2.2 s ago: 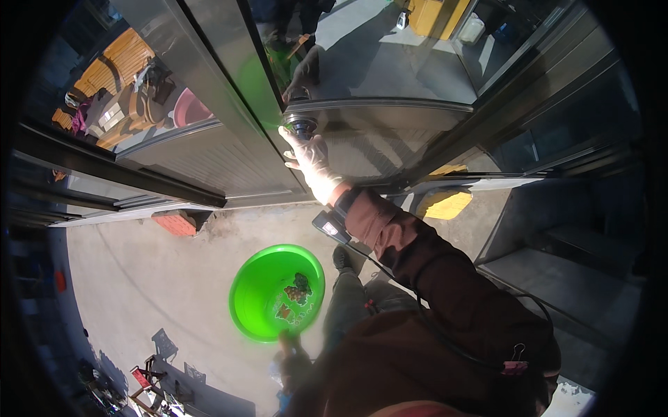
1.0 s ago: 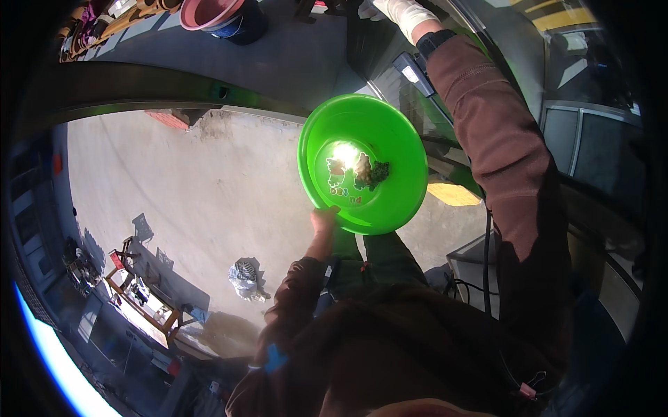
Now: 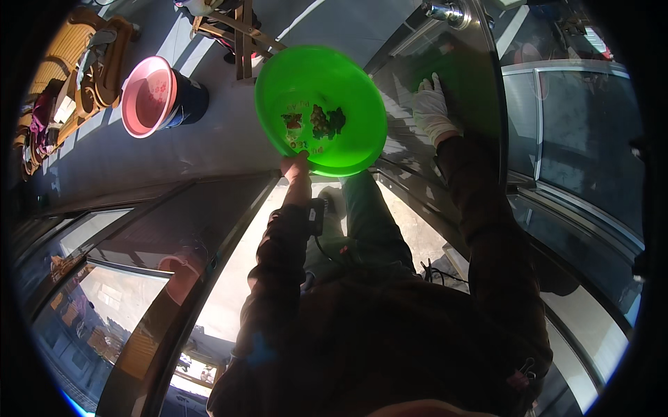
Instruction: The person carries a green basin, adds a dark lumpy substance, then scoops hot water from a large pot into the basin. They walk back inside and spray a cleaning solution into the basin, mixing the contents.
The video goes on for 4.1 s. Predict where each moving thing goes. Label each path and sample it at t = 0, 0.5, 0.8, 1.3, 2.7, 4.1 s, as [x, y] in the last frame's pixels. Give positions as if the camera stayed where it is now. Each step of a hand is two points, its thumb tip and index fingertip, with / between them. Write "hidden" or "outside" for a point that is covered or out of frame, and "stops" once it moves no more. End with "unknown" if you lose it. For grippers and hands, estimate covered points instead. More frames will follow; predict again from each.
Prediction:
green plastic basin: [320, 112] [357, 68] [366, 48] [368, 11] outside outside
metal and glass door: [495, 136] [514, 122] [515, 115] [535, 87] [584, 66] [584, 66]
left hand: [305, 151]/[298, 151] [328, 90]/[318, 91] [333, 71]/[331, 62] [339, 39]/[337, 28] outside outside
right hand: [417, 102]/[415, 92] [428, 104]/[430, 107] [433, 98]/[439, 103] [449, 58]/[456, 64] outside/[461, 2] outside

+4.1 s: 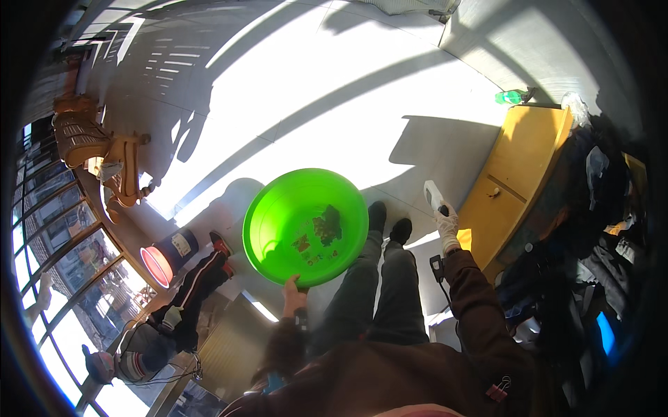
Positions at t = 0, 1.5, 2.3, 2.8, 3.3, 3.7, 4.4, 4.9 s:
green plastic basin: [305, 227] [377, 90] [409, 180] [408, 304] [436, 366] [488, 394] [567, 376] [598, 323]
white spray bottle with black nozzle: [435, 198] [530, 243] [555, 237] [554, 245] [554, 245] hidden hidden hidden
left hand: [296, 273]/[296, 270] [299, 102]/[300, 95] [321, 214]/[324, 205] [322, 292]/[327, 282] [411, 355]/[419, 354] [483, 373]/[484, 371] [562, 367]/[564, 364] [591, 320]/[590, 315]
right hand: [435, 209]/[440, 200] [550, 255]/[546, 256] [571, 241]/[578, 247] [453, 332]/[448, 322] [430, 387]/[425, 381] outside/[470, 414] [531, 408]/[532, 403] [571, 365]/[572, 361]

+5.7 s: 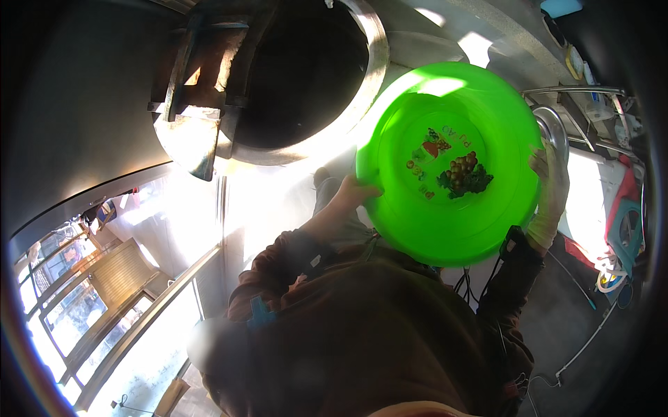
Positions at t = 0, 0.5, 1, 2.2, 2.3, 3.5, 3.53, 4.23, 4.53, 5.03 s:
green plastic basin: [450, 164] [396, 180] [320, 223] [320, 226] [319, 225] [327, 229] [328, 229] [333, 229] [330, 228] [325, 228]
long-handled steel ladle: hidden hidden hidden outside outside [297, 79] [297, 80] [260, 126] [254, 124] [272, 215]
left hand: [374, 192]/[378, 180] [363, 265]/[360, 251] [350, 296]/[342, 292] [347, 297]/[337, 291] [343, 300]/[333, 293] [342, 298]/[337, 295] [342, 297]/[337, 295] [349, 297]/[344, 294] [345, 295]/[340, 292] [338, 289]/[336, 283]
right hand: [549, 155]/[542, 142] [530, 121]/[518, 114] [457, 143]/[453, 147] outside outside [343, 54]/[346, 50] [336, 55]/[338, 53] [323, 103]/[336, 109] [344, 96]/[341, 101] [415, 136]/[410, 133]

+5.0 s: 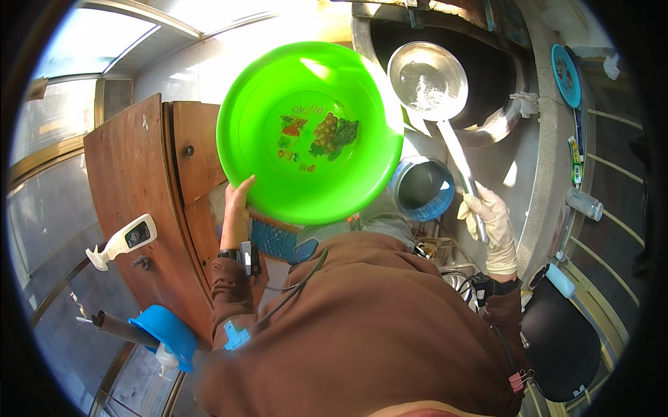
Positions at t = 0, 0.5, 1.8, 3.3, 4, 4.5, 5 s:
long-handled steel ladle: [434, 101] [368, 131] [450, 113] [422, 66] [388, 108] [368, 104] [356, 106]
right hand: [471, 197]/[463, 190] [410, 210]/[411, 193] [436, 188]/[429, 177] [455, 121]/[458, 124] [455, 188]/[458, 175] [446, 168]/[452, 145] [437, 173]/[443, 152]

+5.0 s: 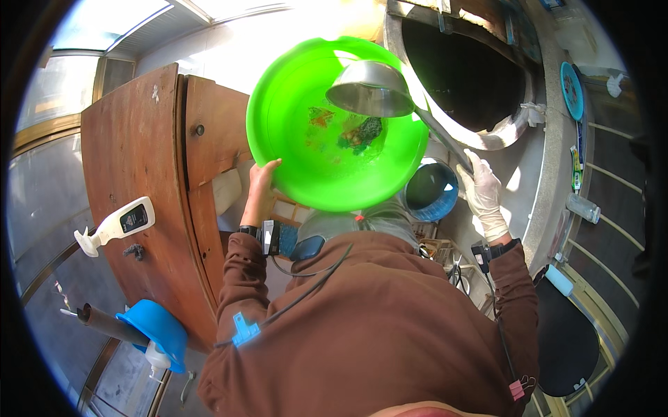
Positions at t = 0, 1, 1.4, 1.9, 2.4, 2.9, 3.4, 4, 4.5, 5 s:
long-handled steel ladle: [389, 99] [426, 73] [428, 71] [463, 83] [436, 97] [419, 85] [396, 90] [465, 87] [430, 74] [464, 87]
left hand: [278, 159]/[280, 157] [273, 178]/[271, 172] [272, 180]/[270, 174] [274, 173]/[274, 167] [279, 169]/[279, 165] [281, 165]/[282, 162] [280, 165]/[282, 163] [276, 173]/[277, 169] [276, 183]/[273, 178] [274, 176]/[274, 173]
right hand: [462, 170]/[469, 150] [451, 111]/[452, 113] [451, 109]/[456, 114] [498, 142]/[496, 144] [495, 175]/[495, 171] [483, 159]/[487, 142] [474, 162]/[479, 147] [490, 122]/[492, 119] [448, 106]/[452, 112] [497, 143]/[495, 147]

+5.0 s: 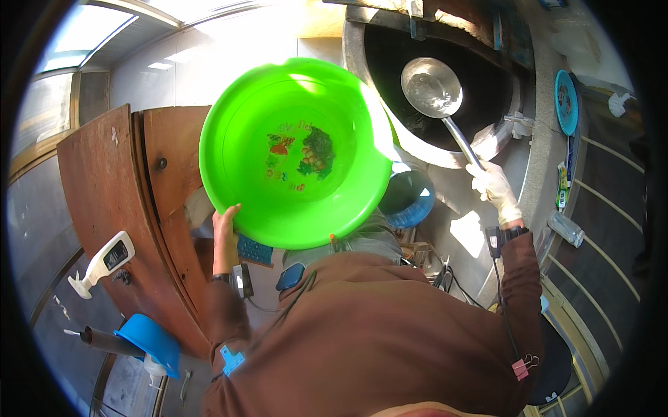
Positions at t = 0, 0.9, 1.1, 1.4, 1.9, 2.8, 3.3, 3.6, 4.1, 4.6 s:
long-handled steel ladle: [437, 101] [355, 114] [345, 111] [366, 116] [442, 94] [430, 97] [386, 121] [355, 113] [321, 153] outside
right hand: [471, 167]/[469, 170] [436, 196]/[442, 176] [442, 194]/[448, 181] [442, 195]/[449, 181] [467, 131]/[471, 127] [467, 162]/[465, 166] [451, 213]/[454, 194] [431, 195]/[436, 181] [425, 188]/[426, 178] [449, 41]/[439, 41]

